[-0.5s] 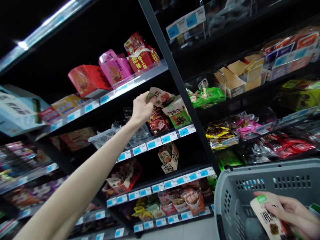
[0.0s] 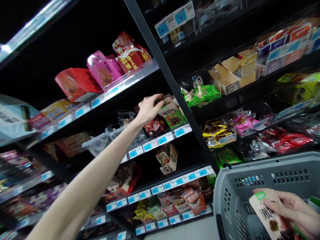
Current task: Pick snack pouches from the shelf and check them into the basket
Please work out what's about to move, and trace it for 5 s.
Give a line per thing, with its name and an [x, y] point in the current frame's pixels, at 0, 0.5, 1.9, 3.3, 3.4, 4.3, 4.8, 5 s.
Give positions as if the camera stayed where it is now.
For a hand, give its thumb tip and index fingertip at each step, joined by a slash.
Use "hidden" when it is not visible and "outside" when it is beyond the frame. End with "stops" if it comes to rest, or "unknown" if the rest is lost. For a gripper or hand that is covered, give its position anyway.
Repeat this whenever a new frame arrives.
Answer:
beige and green snack pouch: [166, 101] [165, 112] hidden hidden hidden hidden hidden hidden
beige and green snack pouch: [270, 215] [273, 209] [261, 195] [262, 195] [258, 193] [249, 185] stops
right hand: [263, 200]/[256, 194] [267, 188]/[265, 186] [258, 196]/[260, 194] [259, 192]/[259, 191] [259, 190]/[256, 188] [258, 193]/[260, 191] stops

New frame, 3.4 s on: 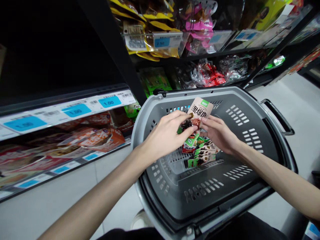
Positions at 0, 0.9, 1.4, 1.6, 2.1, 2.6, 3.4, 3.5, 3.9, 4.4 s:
beige and green snack pouch: [197, 121] [190, 114] [190, 115] [190, 115] [189, 115] [189, 115] [191, 114] [191, 114] [192, 115] [192, 117]
left hand: [196, 128]/[195, 118] [190, 121]/[191, 110] [190, 121]/[191, 110] [190, 121]/[191, 110] [188, 116]/[191, 110] [187, 116]/[190, 111] [186, 115]/[187, 114] [185, 115]/[187, 114] [184, 116]/[186, 114] [181, 112]/[189, 103]
right hand: [202, 119]/[196, 117] [198, 122]/[199, 120] [198, 122]/[199, 120] [198, 122]/[200, 120] [198, 122]/[199, 120] [198, 122]/[199, 121] [197, 125]/[197, 122] [196, 125]/[197, 122] [196, 126]/[195, 124] [196, 134]/[195, 129]

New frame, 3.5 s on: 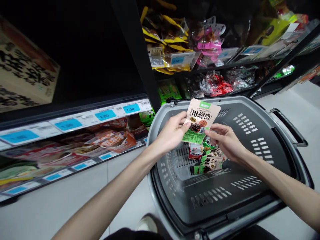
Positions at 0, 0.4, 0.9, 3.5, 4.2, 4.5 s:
left hand: [195, 123]/[197, 121] [194, 123]/[196, 121] [191, 119]/[198, 111] [187, 149]/[186, 145] unknown
right hand: [205, 132]/[205, 129] [204, 133]/[204, 131] [205, 140]/[203, 135] [203, 144]/[207, 143] [214, 168]/[212, 168] [210, 164]/[208, 161]

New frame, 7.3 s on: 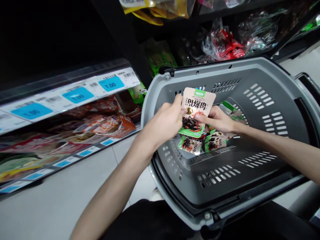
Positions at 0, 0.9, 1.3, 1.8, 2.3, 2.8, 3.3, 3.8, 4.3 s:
right hand: [195, 117]/[197, 124] [196, 114]/[199, 125] [199, 109]/[202, 126] [201, 106]/[206, 124] [202, 106]/[205, 125] [202, 104]/[205, 125] [203, 104]/[205, 124] [202, 104]/[206, 124] [202, 106]/[208, 124]

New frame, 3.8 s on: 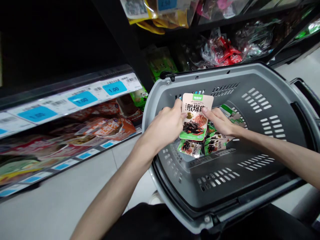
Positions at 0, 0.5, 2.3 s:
left hand: [183, 114]/[183, 113] [184, 112]/[182, 111] [191, 113]/[189, 109]

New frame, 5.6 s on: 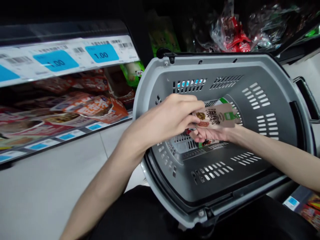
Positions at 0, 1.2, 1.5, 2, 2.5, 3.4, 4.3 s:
beige and green snack pouch: [213, 118] [195, 100] stops
left hand: [195, 116]/[200, 120] [185, 107]/[186, 91] [185, 108]/[185, 91] [181, 110]/[186, 91] [179, 105]/[189, 85] [181, 105]/[185, 92] [180, 96]/[182, 97]

